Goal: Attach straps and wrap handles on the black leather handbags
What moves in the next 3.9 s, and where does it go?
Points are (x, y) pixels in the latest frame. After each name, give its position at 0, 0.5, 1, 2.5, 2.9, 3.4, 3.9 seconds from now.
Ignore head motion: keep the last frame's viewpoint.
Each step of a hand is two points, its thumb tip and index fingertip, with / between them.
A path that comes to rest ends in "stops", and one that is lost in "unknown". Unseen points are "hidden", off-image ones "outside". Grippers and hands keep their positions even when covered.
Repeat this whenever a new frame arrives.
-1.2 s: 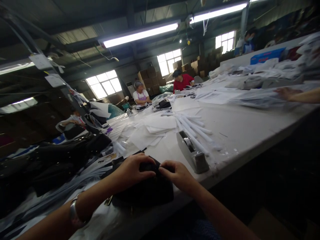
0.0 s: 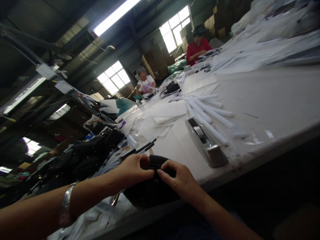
black leather handbag: (149, 190) (149, 195) (151, 195) (154, 193) (150, 190) (144, 195) (117, 201)
black leather strap with plastic sleeve: (156, 163) (156, 164) (159, 166) (160, 167) (148, 173) (159, 164) (121, 181)
left hand: (154, 172)/(151, 169) (156, 174)/(156, 169) (159, 177)/(160, 171) (160, 175)/(160, 167) (135, 180)/(139, 181) (158, 170)/(157, 154) (106, 174)/(117, 176)
right hand: (159, 171)/(162, 173) (161, 173)/(163, 170) (164, 175)/(165, 173) (167, 173)/(168, 172) (172, 170)/(170, 165) (169, 167)/(167, 160) (137, 177)/(131, 165)

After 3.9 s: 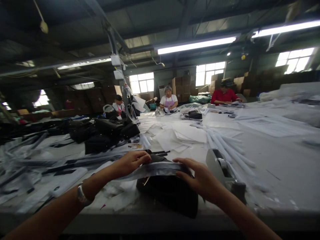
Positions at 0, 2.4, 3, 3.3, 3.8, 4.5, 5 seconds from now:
black leather handbag: (167, 191) (167, 191) (167, 191) (167, 191) (170, 175) (168, 177) (167, 178)
black leather strap with plastic sleeve: (159, 169) (151, 133) (140, 130) (148, 148) (161, 143) (160, 150) (161, 153)
right hand: (178, 172)/(173, 160) (196, 138)/(189, 137) (139, 132)/(141, 132) (146, 147)/(156, 154) (163, 147)/(167, 152) (163, 151)/(169, 159) (162, 152)/(166, 159)

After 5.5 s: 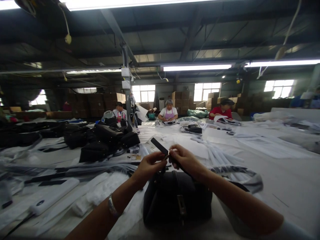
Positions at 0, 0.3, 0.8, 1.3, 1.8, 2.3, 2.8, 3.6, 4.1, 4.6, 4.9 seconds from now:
black leather handbag: (178, 200) (178, 201) (176, 199) (177, 204) (176, 199) (177, 200) (175, 204) (175, 203) (175, 202) (173, 202) (172, 204)
black leather strap with plastic sleeve: (167, 153) (168, 151) (182, 124) (163, 157) (182, 150) (193, 153) (195, 154) (205, 144) (195, 133) (190, 141) (186, 159)
left hand: (168, 162)/(170, 155) (169, 158)/(170, 154) (176, 157)/(177, 151) (180, 162)/(181, 162) (182, 161)/(181, 155) (182, 161)/(183, 157) (180, 160)/(179, 162) (181, 166)/(177, 167) (179, 169)/(177, 159) (166, 163)/(163, 154) (168, 167)/(165, 157)
right hand: (169, 152)/(167, 154) (163, 155)/(163, 149) (187, 105)/(181, 111) (174, 158)/(172, 153) (191, 138)/(188, 141) (186, 152)/(183, 151) (191, 153)/(185, 156) (182, 157)/(184, 167) (185, 140)/(182, 136) (205, 118)/(197, 123) (188, 151)/(192, 159)

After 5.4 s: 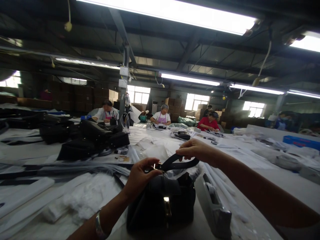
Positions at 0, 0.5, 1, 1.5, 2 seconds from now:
black leather strap with plastic sleeve: (178, 160) (176, 173) (169, 153) (169, 169) (163, 165)
left hand: (162, 171)/(159, 161) (166, 174)/(163, 163) (159, 171)/(157, 159) (157, 178)/(156, 159) (146, 174)/(147, 161)
right hand: (176, 152)/(179, 159) (164, 162)/(170, 170) (167, 184)/(161, 158) (161, 179)/(161, 166) (164, 173)/(164, 168)

